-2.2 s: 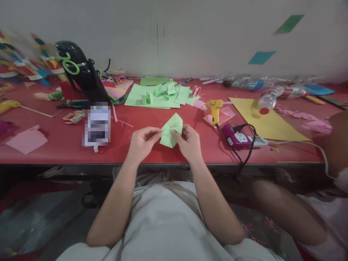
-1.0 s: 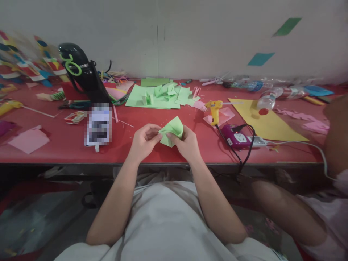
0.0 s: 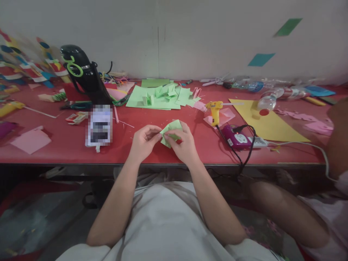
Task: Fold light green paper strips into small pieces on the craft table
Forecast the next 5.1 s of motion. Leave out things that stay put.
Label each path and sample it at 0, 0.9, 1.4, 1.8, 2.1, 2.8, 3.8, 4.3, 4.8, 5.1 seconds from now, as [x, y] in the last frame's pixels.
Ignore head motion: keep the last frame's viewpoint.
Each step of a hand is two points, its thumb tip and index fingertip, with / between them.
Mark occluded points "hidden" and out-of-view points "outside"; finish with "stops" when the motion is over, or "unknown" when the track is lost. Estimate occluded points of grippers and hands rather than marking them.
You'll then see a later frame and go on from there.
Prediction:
right hand: [166, 136]/[164, 135] [167, 136]/[165, 136] [166, 136]/[165, 136] [167, 135]/[165, 136] [167, 135]/[165, 137] [167, 136]/[166, 137] [168, 137]/[165, 139] [167, 137]/[165, 137] [169, 133]/[177, 119] [171, 132]/[175, 124]

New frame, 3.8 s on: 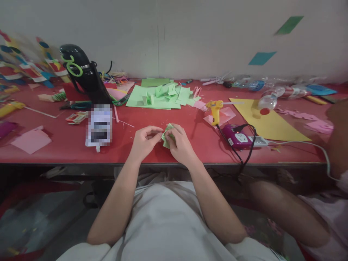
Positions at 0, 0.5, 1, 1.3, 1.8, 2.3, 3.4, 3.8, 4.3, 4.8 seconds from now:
light green folded paper: [169, 135] [169, 135] [169, 131] [170, 130] [170, 131] [170, 131] [166, 130] [164, 129] [165, 129] [169, 127]
left hand: [164, 134]/[164, 132] [166, 136]/[163, 132] [161, 131]/[158, 127] [161, 131]/[158, 127] [162, 132]/[161, 129] [163, 132]/[161, 130] [162, 131]/[162, 129] [161, 130]/[159, 128] [160, 130]/[160, 127] [162, 131]/[162, 130]
right hand: [169, 137]/[166, 139] [167, 137]/[166, 137] [169, 133]/[177, 118] [171, 132]/[175, 123] [171, 133]/[173, 126] [170, 133]/[173, 127] [169, 132]/[173, 128] [169, 133]/[173, 127] [170, 133]/[173, 128] [178, 127]/[173, 132]

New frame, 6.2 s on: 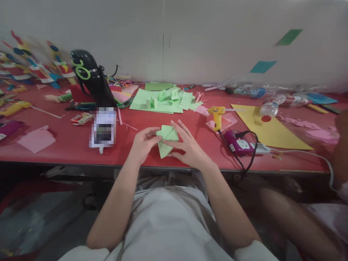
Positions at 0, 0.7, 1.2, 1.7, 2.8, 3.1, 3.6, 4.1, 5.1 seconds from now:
right hand: [171, 152]/[163, 144] [170, 153]/[164, 148] [168, 161]/[164, 146] [169, 149]/[168, 144] [174, 147]/[171, 145] [174, 150]/[162, 149] [172, 137]/[171, 130] [169, 139]/[168, 133] [170, 136]/[171, 131]

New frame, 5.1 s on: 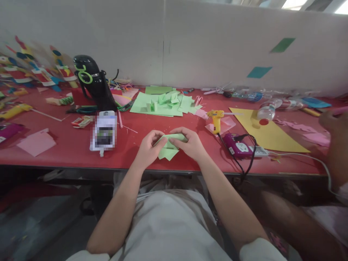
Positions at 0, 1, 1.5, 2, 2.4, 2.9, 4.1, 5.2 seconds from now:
light green folded paper: [170, 145] [168, 138] [167, 139] [167, 140] [164, 141] [162, 139] [169, 131] [166, 112]
left hand: [167, 138]/[165, 138] [163, 136]/[163, 134] [166, 140]/[163, 133] [167, 141]/[163, 135] [165, 139]/[161, 133] [163, 138]/[159, 133] [174, 131]/[173, 130] [165, 112]/[163, 103]
right hand: [170, 140]/[171, 134] [171, 139]/[172, 137] [171, 139]/[172, 137] [170, 139]/[169, 138] [173, 142]/[167, 143] [175, 139]/[168, 141] [177, 130]/[176, 129] [170, 117]/[173, 109]

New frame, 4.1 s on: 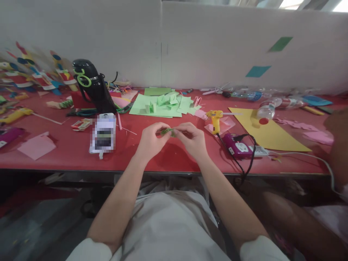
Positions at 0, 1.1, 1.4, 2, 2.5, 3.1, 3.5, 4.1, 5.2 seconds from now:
light green folded paper: [167, 132] [165, 113] [170, 118] [172, 126] [172, 128] [171, 116] [168, 115] [170, 117] [174, 114]
left hand: [172, 132]/[172, 131] [164, 114]/[162, 104] [169, 118]/[166, 109] [173, 120]/[171, 119] [175, 126]/[172, 121] [171, 114]/[168, 110] [169, 117]/[165, 109] [169, 116]/[166, 113] [169, 116]/[167, 113]
right hand: [175, 131]/[174, 130] [168, 118]/[171, 110] [173, 115]/[174, 119] [172, 119]/[174, 122] [172, 120]/[173, 124] [178, 118]/[175, 117] [176, 115]/[175, 110] [172, 118]/[173, 120] [178, 113]/[177, 116]

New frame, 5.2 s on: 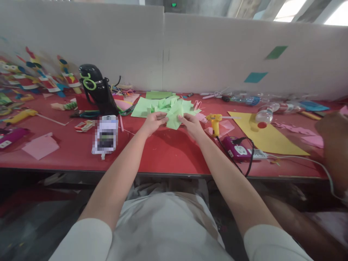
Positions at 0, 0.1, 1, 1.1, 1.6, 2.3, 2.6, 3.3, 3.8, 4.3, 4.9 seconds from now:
light green folded paper: [175, 117] [175, 116] [170, 120] [170, 120] [171, 123] [172, 123] [168, 121] [170, 123] [171, 124] [172, 121] [174, 118]
right hand: [178, 116]/[178, 119] [181, 113]/[180, 119] [173, 124]/[174, 125] [173, 124]/[174, 125] [170, 122]/[173, 123] [174, 122]/[173, 122] [171, 128]/[171, 127] [172, 121]/[172, 122] [172, 121]/[173, 122] [170, 123]/[170, 122] [171, 118]/[170, 118]

